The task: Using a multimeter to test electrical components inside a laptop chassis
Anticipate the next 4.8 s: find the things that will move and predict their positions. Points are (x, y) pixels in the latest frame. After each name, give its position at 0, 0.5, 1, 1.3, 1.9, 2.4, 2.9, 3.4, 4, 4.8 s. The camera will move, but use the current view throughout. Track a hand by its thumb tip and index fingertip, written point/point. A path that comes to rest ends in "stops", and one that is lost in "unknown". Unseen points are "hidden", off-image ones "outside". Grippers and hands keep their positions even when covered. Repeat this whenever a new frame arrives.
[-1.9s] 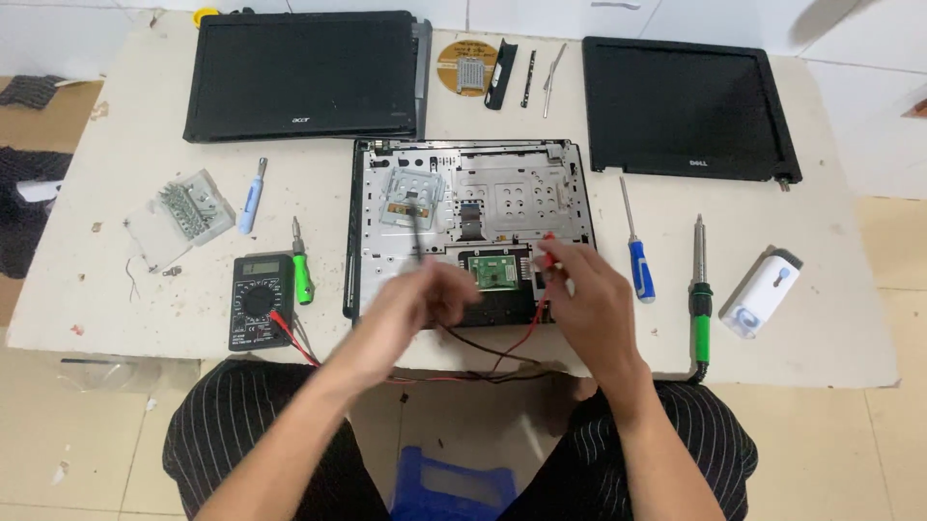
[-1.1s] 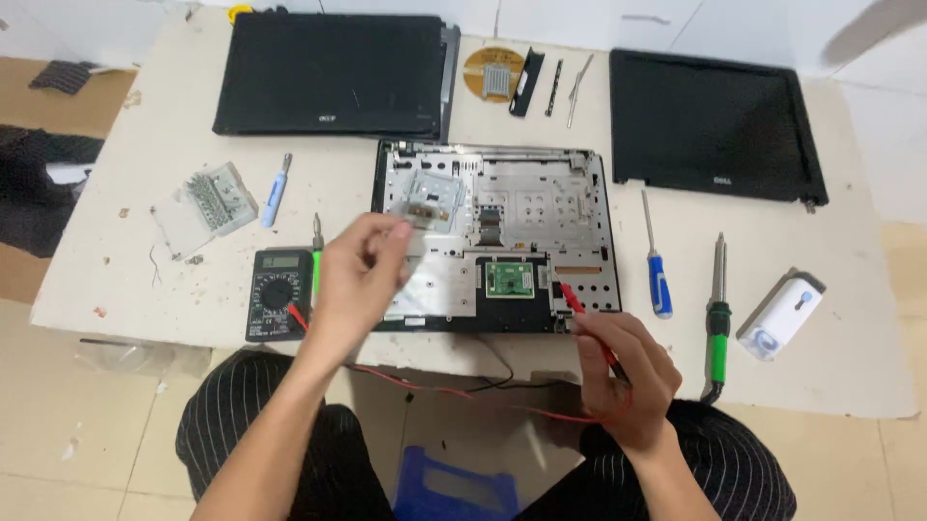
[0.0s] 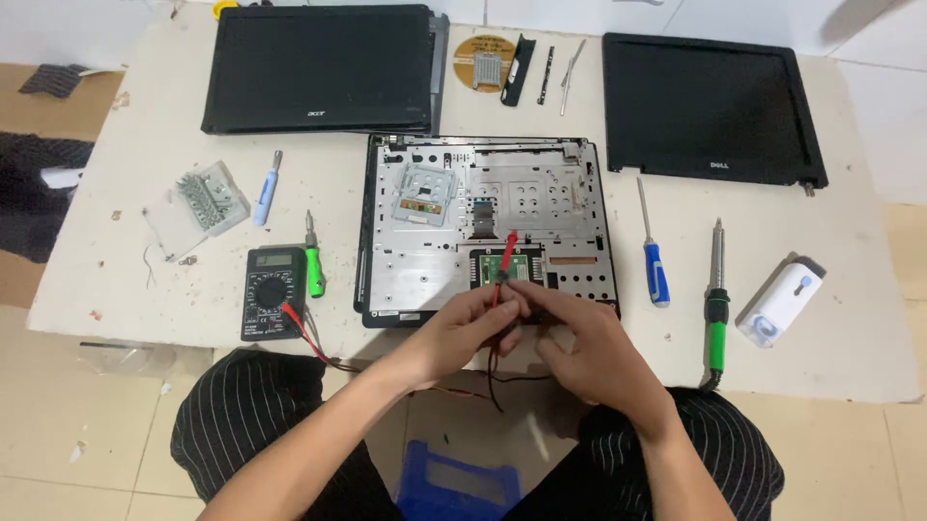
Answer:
red multimeter probe: (505, 265) (476, 252) hidden hidden hidden (558, 270) (550, 266) (572, 270) (562, 260) (562, 258)
black multimeter probe: (551, 313) (569, 313) (537, 305) (520, 301) (454, 266) (466, 241) (484, 260) (451, 242) (440, 244) (438, 252)
left hand: (518, 301)/(528, 322) (502, 293)/(491, 316) (550, 341)/(539, 373) (539, 346)/(543, 369) (417, 254)/(451, 256) (440, 218)/(464, 217) (486, 245)/(493, 229) (449, 231)/(456, 232) (463, 253)/(445, 242) (463, 255)/(445, 250)
right hand: (539, 329)/(515, 282) (545, 310)/(542, 296) (523, 300)/(512, 283) (544, 288)/(526, 286) (556, 354)/(525, 290) (583, 252)/(557, 221) (554, 238)/(531, 226) (534, 254)/(549, 261) (525, 236)/(545, 259) (527, 235)/(548, 264)

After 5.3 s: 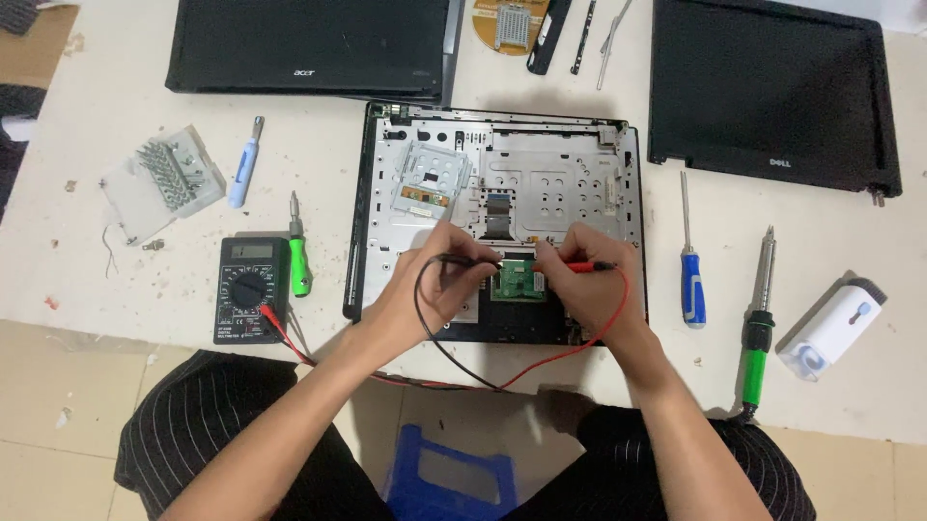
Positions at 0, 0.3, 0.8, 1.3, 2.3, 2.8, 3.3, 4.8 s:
right hand: (531, 245)/(556, 273) (539, 245)/(560, 275) (539, 242)/(559, 274) (542, 242)/(560, 276) (534, 241)/(556, 269) (546, 245)/(565, 270) (556, 243)/(574, 269) (532, 238)/(554, 249)

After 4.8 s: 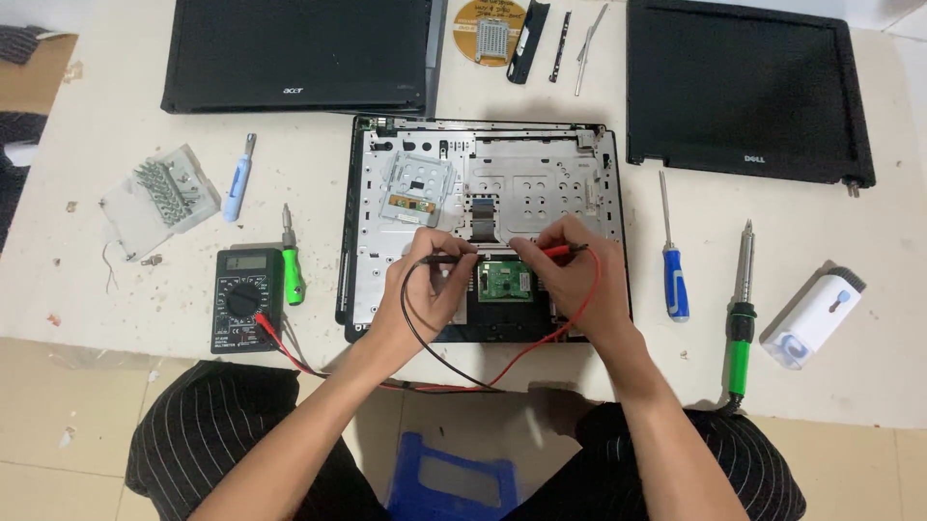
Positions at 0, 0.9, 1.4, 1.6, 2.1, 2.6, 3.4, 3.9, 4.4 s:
red multimeter probe: (552, 252) (531, 240) (537, 240) (546, 240) (569, 244) (572, 262) (577, 255) stops
black multimeter probe: (448, 259) (487, 231) (485, 229) (486, 227) (471, 231) (446, 270) stops
left hand: (473, 258)/(458, 255) (483, 245)/(494, 241) (477, 241)/(489, 241) (483, 244)/(492, 241) (493, 247)/(488, 244) (478, 263)/(471, 258) (467, 264)/(456, 273) stops
right hand: (515, 241)/(538, 251) (513, 247)/(526, 253) (519, 240)/(527, 243) (526, 240)/(533, 243) (549, 241)/(549, 261) (545, 251)/(548, 265) (552, 248)/(548, 265) stops

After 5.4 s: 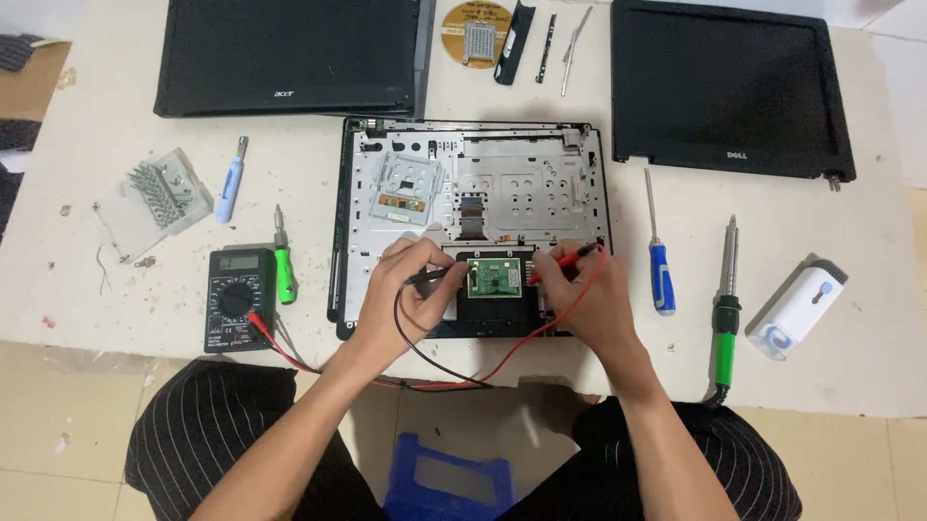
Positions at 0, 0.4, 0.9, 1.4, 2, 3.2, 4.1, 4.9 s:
black multimeter probe: (432, 275) (433, 274) (432, 274) (434, 272) (434, 273) (433, 273) (435, 276) (459, 266)
left hand: (464, 266)/(451, 270) (465, 265)/(454, 270) (464, 265)/(452, 269) (466, 264)/(454, 270) (465, 263)/(454, 269) (465, 265)/(453, 271) (466, 266)/(457, 273) (488, 257)/(479, 260)
right hand: (539, 254)/(543, 283) (535, 254)/(538, 285) (539, 252)/(539, 281) (541, 250)/(538, 279) (543, 248)/(540, 277) (539, 249)/(543, 278) (532, 257)/(532, 281) (540, 234)/(537, 257)

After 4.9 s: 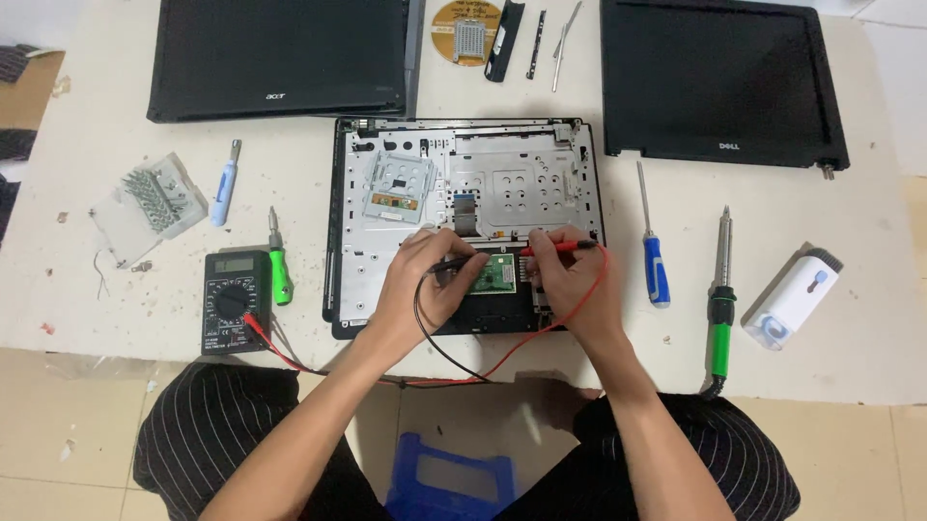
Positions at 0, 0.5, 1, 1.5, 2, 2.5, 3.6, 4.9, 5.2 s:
red multimeter probe: (556, 247) (559, 246) (555, 250) (514, 264) (528, 252) (538, 242) (497, 267) (496, 270) (493, 278)
black multimeter probe: (453, 263) (455, 260) (442, 257) (428, 276) (344, 251) (388, 285) (387, 279) (364, 296) (377, 289)
touchpad board, green and black: (488, 274) (488, 274) (486, 270) (460, 270) (440, 270) (446, 270) (444, 268) (433, 269) (448, 276)
left hand: (482, 254)/(473, 257) (483, 254)/(475, 256) (473, 244)/(480, 237) (454, 268)/(467, 239) (373, 236)/(388, 215) (418, 274)/(431, 272) (415, 265)/(420, 284) (406, 259)/(418, 275) (414, 261)/(423, 268)
right hand: (535, 231)/(532, 253) (536, 232)/(531, 256) (532, 235)/(524, 257) (485, 254)/(482, 271) (498, 241)/(495, 257) (507, 229)/(504, 233) (475, 261)/(470, 272) (454, 281)/(465, 276) (462, 294)/(470, 279)

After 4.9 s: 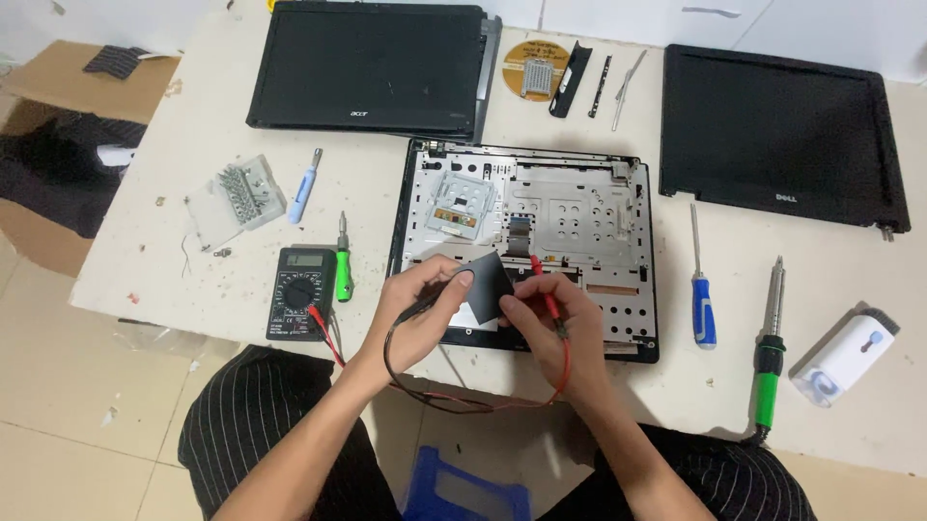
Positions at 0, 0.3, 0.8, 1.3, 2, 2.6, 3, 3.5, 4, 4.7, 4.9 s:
red multimeter probe: (547, 294) (541, 302) (547, 296) (557, 298) (537, 292) (510, 300) stops
black multimeter probe: (422, 304) (434, 298) (444, 303) (445, 305) (422, 289) (435, 255) stops
touchpad board, green and black: (485, 287) (498, 295) (497, 297) (505, 300) (488, 293) (497, 291) stops
left hand: (465, 274)/(473, 290) (473, 276)/(479, 284) (477, 280)/(483, 291) (484, 278)/(487, 290) (450, 287)/(453, 270) (471, 266)/(475, 263) stops
right hand: (506, 300)/(516, 296) (509, 314)/(518, 300) (515, 308)/(520, 305) (524, 306)/(531, 307) (504, 301)/(514, 294) (512, 293)/(513, 295) stops

